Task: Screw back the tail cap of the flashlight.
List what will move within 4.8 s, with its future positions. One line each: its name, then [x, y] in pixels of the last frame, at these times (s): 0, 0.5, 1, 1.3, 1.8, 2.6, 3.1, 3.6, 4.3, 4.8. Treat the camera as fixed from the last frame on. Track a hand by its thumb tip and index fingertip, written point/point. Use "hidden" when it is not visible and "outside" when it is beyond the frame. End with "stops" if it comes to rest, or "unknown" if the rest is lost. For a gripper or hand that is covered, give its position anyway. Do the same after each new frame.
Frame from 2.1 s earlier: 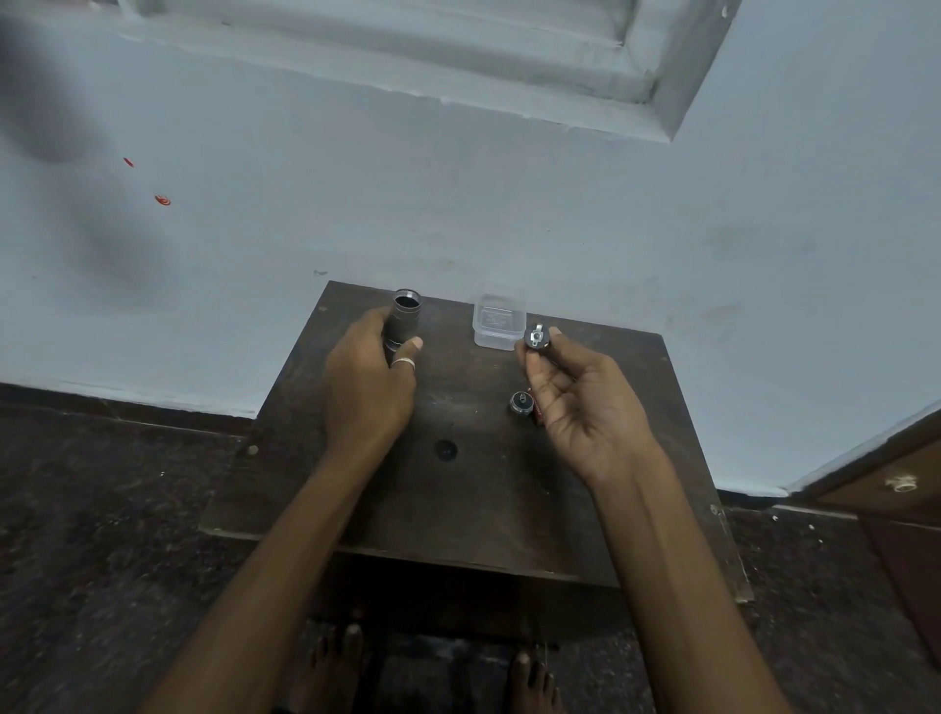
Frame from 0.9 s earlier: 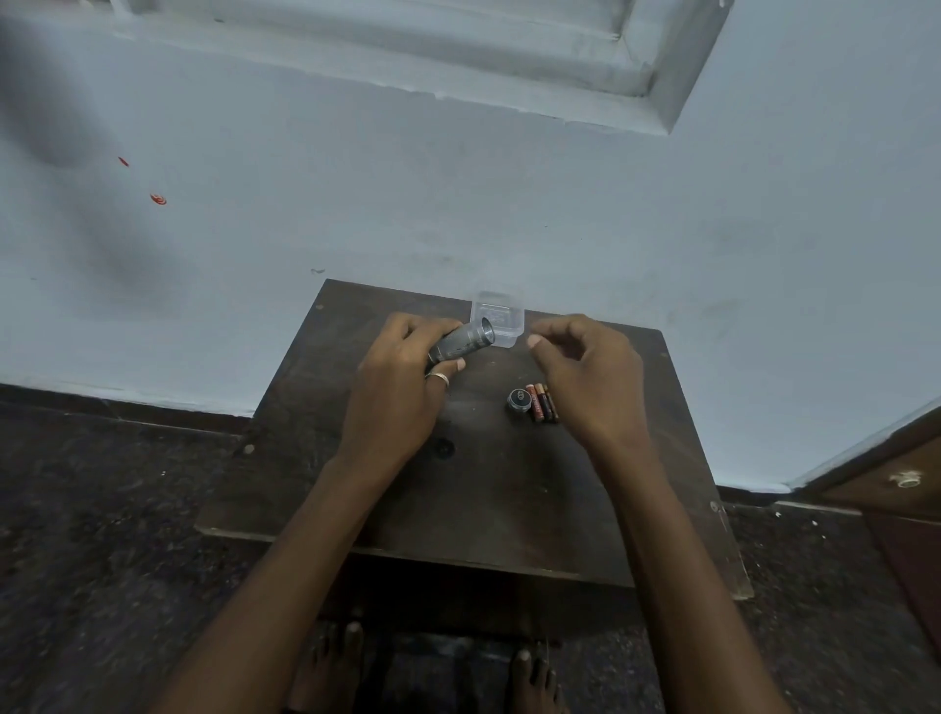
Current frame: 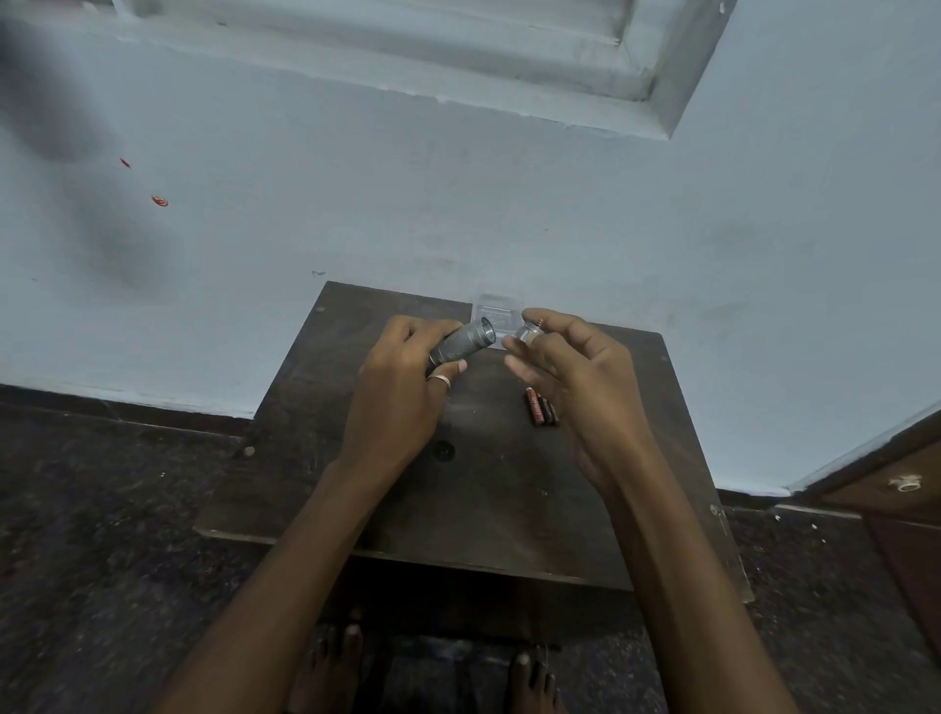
silver flashlight: [454, 346] [456, 349] [460, 354] stops
silver flashlight tail cap: [529, 334] [524, 333] [510, 345] [506, 353] [511, 363] [502, 362] [510, 365] [502, 361] stops
right hand: [529, 339]/[523, 321] [521, 337]/[523, 319] [513, 362]/[514, 329] [506, 368]/[506, 333] [513, 326]/[522, 393] [501, 351]/[503, 386] [517, 325]/[525, 381] [500, 353]/[501, 380] [499, 351]/[501, 382] [495, 380]/[497, 351]

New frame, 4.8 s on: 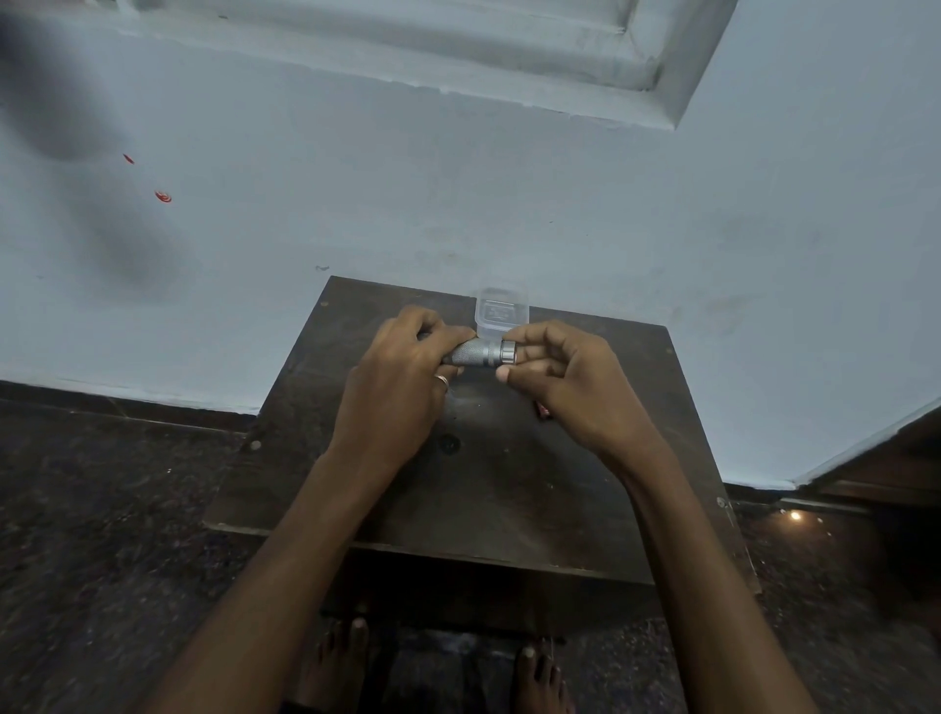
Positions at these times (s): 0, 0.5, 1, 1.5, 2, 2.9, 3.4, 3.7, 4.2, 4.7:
right hand: [500, 373]/[503, 343] [513, 332]/[515, 376] [516, 332]/[521, 388] [514, 330]/[518, 389] [505, 342]/[516, 382] [497, 360]/[505, 350] [509, 332]/[514, 376] [500, 370]/[508, 362] [504, 354]/[519, 379] [504, 345]/[503, 345]

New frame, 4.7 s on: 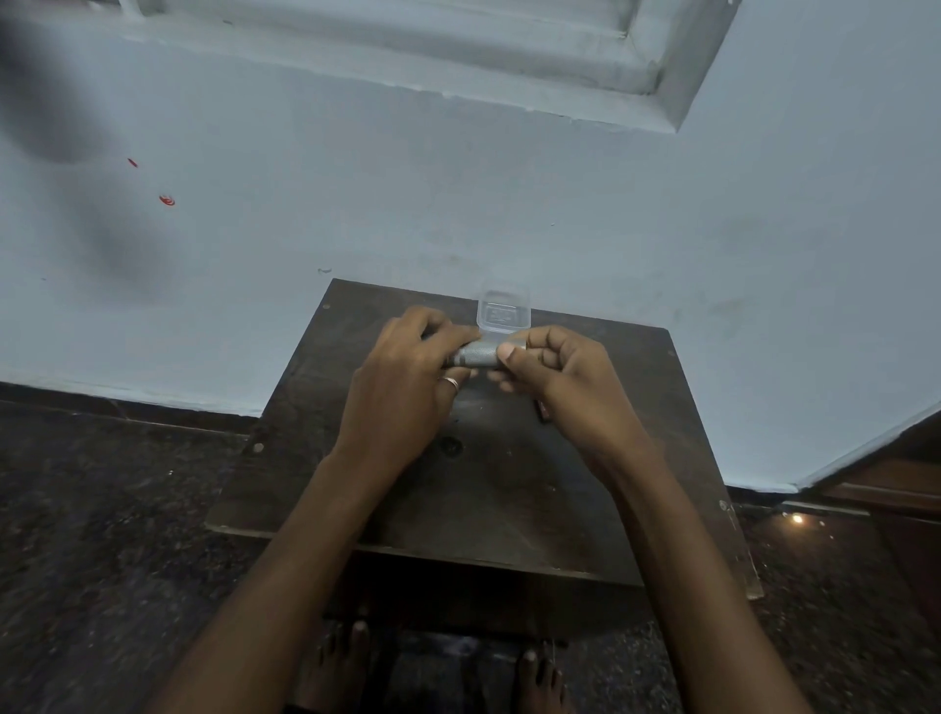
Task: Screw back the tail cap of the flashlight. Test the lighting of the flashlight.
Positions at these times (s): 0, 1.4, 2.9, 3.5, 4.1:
silver flashlight: [473, 353] [525, 332] [540, 322] stops
silver flashlight tail cap: [519, 350] [581, 324] [600, 307] stops
left hand: [465, 372]/[475, 325] [330, 265]/[418, 291] [319, 259]/[410, 290] stops
right hand: [506, 347]/[505, 348] [556, 312]/[561, 323] [578, 297]/[591, 302] [575, 301]/[577, 309] [576, 297]/[583, 303]

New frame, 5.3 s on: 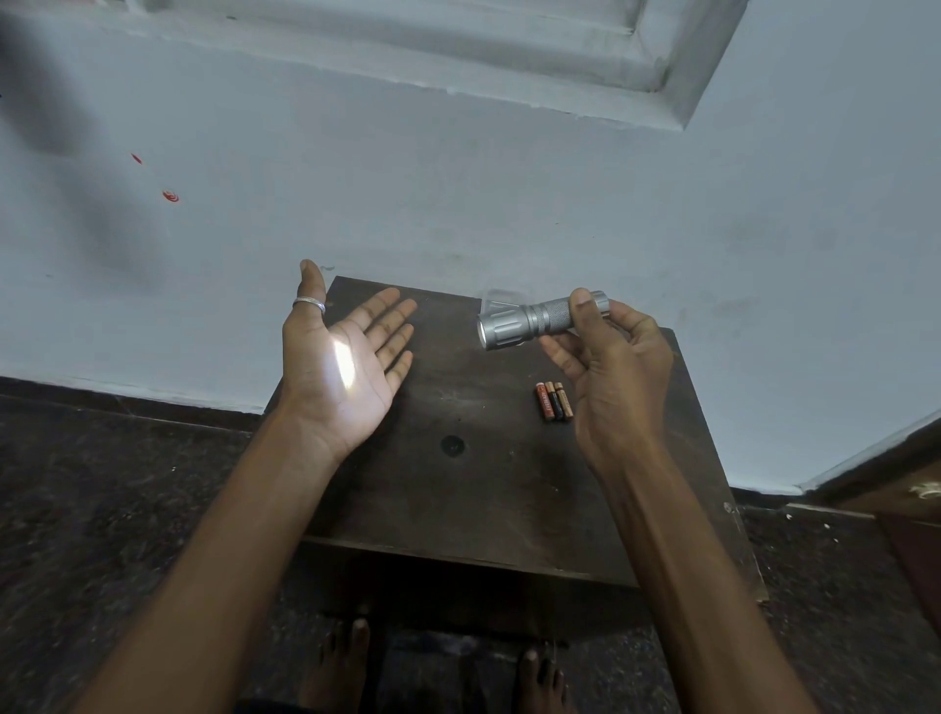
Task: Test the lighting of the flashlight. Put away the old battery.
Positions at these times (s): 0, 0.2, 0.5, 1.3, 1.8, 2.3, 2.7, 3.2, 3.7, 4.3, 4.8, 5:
silver flashlight: [541, 319] [541, 319] [539, 317] [538, 294] [541, 331] [546, 313] [544, 317] [535, 318] [478, 338] [381, 261] [365, 259] [366, 256]
silver flashlight tail cap: [601, 305] [601, 304] [599, 303] [588, 312] [580, 300] [610, 298] [606, 304] [595, 298] [519, 298] [383, 237] [362, 224] [362, 224]
left hand: [324, 260]/[413, 289] [323, 259]/[412, 290] [319, 258]/[410, 289] [298, 265]/[380, 292] [300, 264]/[381, 291] [316, 261]/[400, 291] [318, 263]/[403, 293] [346, 264]/[410, 299] [482, 374]/[474, 330] [367, 296]/[374, 278] [361, 297]/[341, 273] [390, 317]/[367, 314]
right hand: [579, 293]/[588, 299] [578, 294]/[591, 295] [578, 296]/[574, 297] [548, 300]/[584, 302] [552, 305]/[587, 282] [587, 290]/[608, 295] [584, 296]/[586, 305] [576, 290]/[597, 292] [500, 308]/[529, 297] [372, 282]/[381, 282] [372, 278]/[389, 278] [435, 297]/[441, 313]

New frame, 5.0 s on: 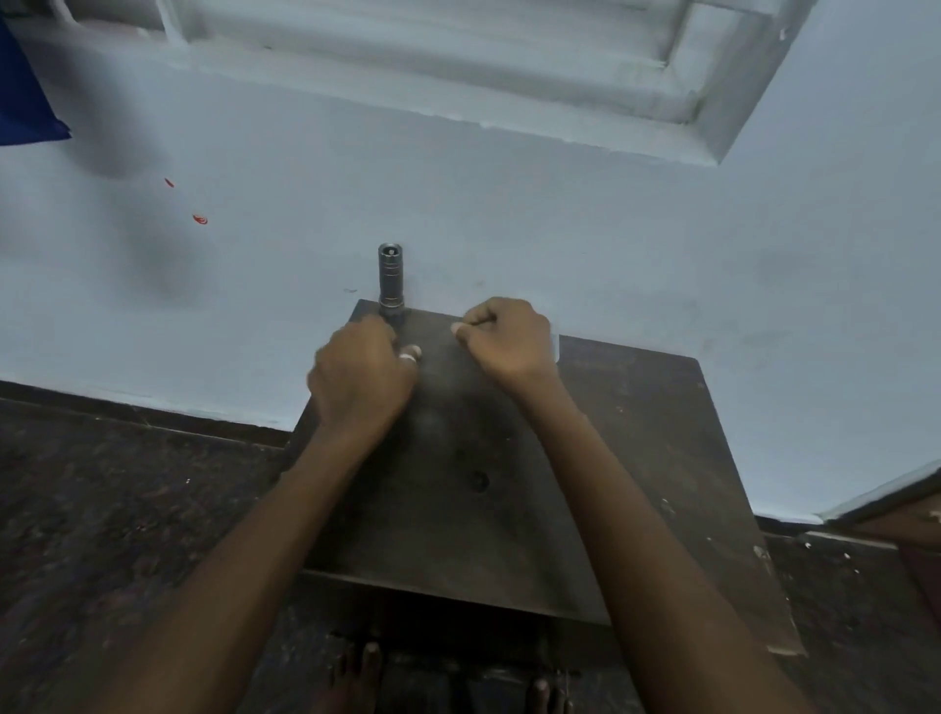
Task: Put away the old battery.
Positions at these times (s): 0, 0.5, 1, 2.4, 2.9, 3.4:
bunch of old batteries: [580, 433] [585, 431] [572, 430] [517, 340] [518, 332] [538, 337]
left hand: [414, 346]/[391, 342] [588, 435]/[562, 416] [539, 407]/[532, 405] [496, 334]/[505, 343] [496, 335]/[504, 341] [498, 326]/[473, 333]
right hand: [460, 327]/[466, 342] [587, 423]/[598, 443] [572, 427]/[591, 426] [528, 334]/[527, 331] [537, 316]/[537, 314] [589, 338]/[599, 333]

